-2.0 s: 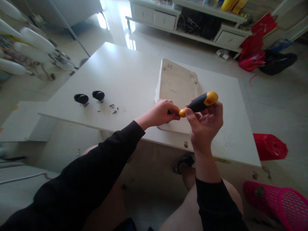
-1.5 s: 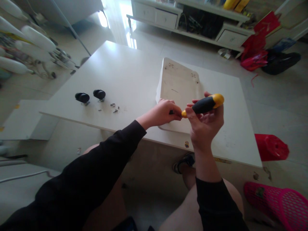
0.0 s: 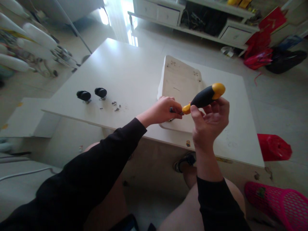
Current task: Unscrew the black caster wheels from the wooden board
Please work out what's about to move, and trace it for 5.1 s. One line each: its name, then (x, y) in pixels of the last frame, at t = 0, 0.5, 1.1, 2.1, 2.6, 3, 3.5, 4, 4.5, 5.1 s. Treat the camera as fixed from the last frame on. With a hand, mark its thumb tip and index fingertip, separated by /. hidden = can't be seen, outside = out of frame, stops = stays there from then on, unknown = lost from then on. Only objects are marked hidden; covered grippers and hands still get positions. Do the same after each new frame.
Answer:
yellow and black screwdriver: (197, 102) (227, 110) (224, 111) (216, 108) (216, 108) (226, 104) (231, 102) (198, 100) (190, 99) (193, 100)
black caster wheel: (172, 110) (172, 110) (172, 110) (172, 110) (172, 110) (172, 110) (172, 110) (171, 116) stops
small metal screw: hidden hidden hidden (147, 94) (114, 103) hidden hidden hidden hidden hidden
left hand: (182, 118)/(182, 116) (174, 117)/(172, 116) (164, 123)/(169, 121) (149, 93)/(149, 94) (111, 103)/(111, 104) (139, 100)/(140, 101) (161, 118)/(169, 110) (164, 124)/(173, 114) (165, 125)/(176, 111) (162, 110)/(169, 105)
right hand: (189, 107)/(208, 97) (216, 101)/(234, 94) (217, 100)/(234, 98) (210, 100)/(225, 100) (209, 101)/(222, 101) (218, 100)/(243, 95) (231, 98)/(256, 95) (186, 102)/(216, 90) (180, 101)/(205, 89) (183, 101)/(210, 92)

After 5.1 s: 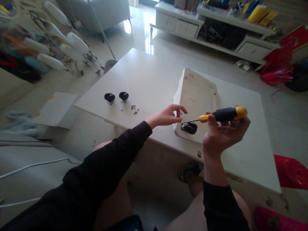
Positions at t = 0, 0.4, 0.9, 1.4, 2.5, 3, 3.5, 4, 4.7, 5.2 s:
yellow and black screwdriver: (217, 116) (216, 116) (216, 116) (214, 113) (210, 114) (208, 109) (211, 109) stops
left hand: (180, 120)/(187, 115) (181, 119)/(187, 116) (182, 120)/(187, 117) (191, 122)/(197, 121) (196, 124)/(197, 125) (196, 122)/(197, 122) (196, 121)/(197, 121) (195, 122)/(197, 121) (195, 123)/(193, 120) (196, 122)/(194, 119)
right hand: (206, 116)/(233, 111) (206, 115)/(232, 112) (208, 115)/(234, 111) (206, 115)/(228, 107) (199, 114)/(219, 112) (200, 113)/(218, 109) (203, 114)/(220, 109) (204, 114)/(221, 109) (199, 114)/(220, 108) (199, 113)/(222, 108)

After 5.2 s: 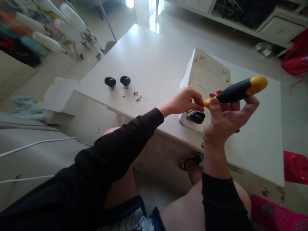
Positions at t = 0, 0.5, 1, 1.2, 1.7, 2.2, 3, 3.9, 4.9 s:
yellow and black screwdriver: (226, 95) (227, 94) (226, 95) (226, 94) (224, 92) (235, 102) (269, 112) (274, 126) (258, 117)
small metal screw: hidden hidden hidden hidden hidden hidden (194, 102) (138, 94) hidden
left hand: (204, 111)/(202, 108) (204, 110)/(202, 108) (204, 111)/(202, 109) (202, 112)/(202, 109) (202, 112)/(200, 107) (201, 111)/(202, 108) (189, 109)/(192, 111) (141, 94)/(137, 95) (194, 118)/(202, 106)
right hand: (211, 99)/(241, 93) (211, 100)/(240, 95) (213, 100)/(241, 94) (214, 100)/(241, 96) (211, 101)/(240, 94) (218, 101)/(248, 96) (261, 103)/(295, 108) (265, 120)/(289, 123) (252, 111)/(266, 115)

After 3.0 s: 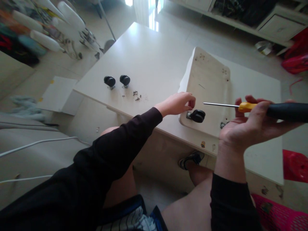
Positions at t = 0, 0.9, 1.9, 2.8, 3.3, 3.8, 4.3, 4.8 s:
yellow and black screwdriver: (269, 110) (273, 124) (258, 116) (246, 111) (236, 108) (241, 105) (233, 98) (232, 96)
black caster wheel: (197, 116) (197, 116) (197, 114) (193, 110) (191, 112) stops
small metal screw: (194, 101) (137, 93) hidden hidden hidden hidden hidden hidden
left hand: (189, 108)/(192, 110) (140, 93)/(136, 94) (194, 117)/(202, 105) (195, 118)/(200, 107) (194, 116)/(191, 107) (196, 117)/(190, 107) (196, 106)/(195, 103) (205, 108)/(204, 106)
right hand: (261, 101)/(295, 106) (265, 118)/(288, 121) (252, 110)/(266, 114) (243, 106)/(255, 103) (233, 102)/(235, 102) (236, 101)/(238, 102) (225, 98)/(234, 91) (227, 102)/(241, 86)

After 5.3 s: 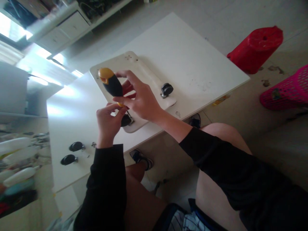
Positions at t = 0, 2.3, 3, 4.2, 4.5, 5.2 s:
yellow and black screwdriver: (115, 89) (113, 92) (110, 89) (113, 89) (113, 87) (128, 63)
left hand: (126, 108)/(127, 109) (130, 108)/(128, 103) (127, 107)/(125, 107) (127, 109)/(125, 108) (128, 110)/(127, 107) (116, 103)/(115, 99)
right hand: (111, 98)/(111, 77) (110, 102)/(111, 87) (111, 101)/(108, 84) (110, 102)/(110, 79) (109, 100)/(110, 79) (124, 75)/(131, 48)

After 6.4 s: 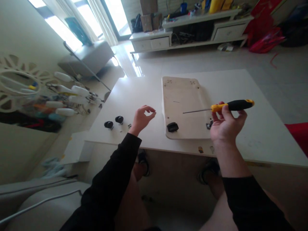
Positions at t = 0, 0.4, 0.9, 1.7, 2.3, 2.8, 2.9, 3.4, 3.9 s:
yellow and black screwdriver: (222, 107) (218, 108) (219, 108) (227, 109) (223, 109) (247, 111) (254, 113) (249, 117) (238, 117)
black caster wheel: (172, 127) (172, 127) (172, 127) (146, 108) (127, 117) stops
pale wooden board: (184, 107) (184, 107) (184, 107) (184, 107) (184, 107) (184, 107) (183, 106) (178, 107) (167, 107)
small metal screw: (155, 113) (133, 126) hidden hidden hidden hidden hidden hidden hidden
left hand: (155, 113)/(155, 113) (133, 126)/(132, 126) (164, 133)/(165, 120) (147, 110)/(144, 108) (129, 119)/(124, 116) (165, 130)/(163, 131) (171, 132)/(166, 131) (161, 128)/(156, 126) (160, 126)/(151, 123)
right hand: (223, 106)/(238, 106) (219, 106)/(232, 106) (220, 106)/(233, 108) (229, 108)/(242, 109) (224, 109)/(237, 107) (251, 110)/(261, 108) (259, 113)/(263, 111) (256, 116)/(255, 114) (243, 117)/(243, 116)

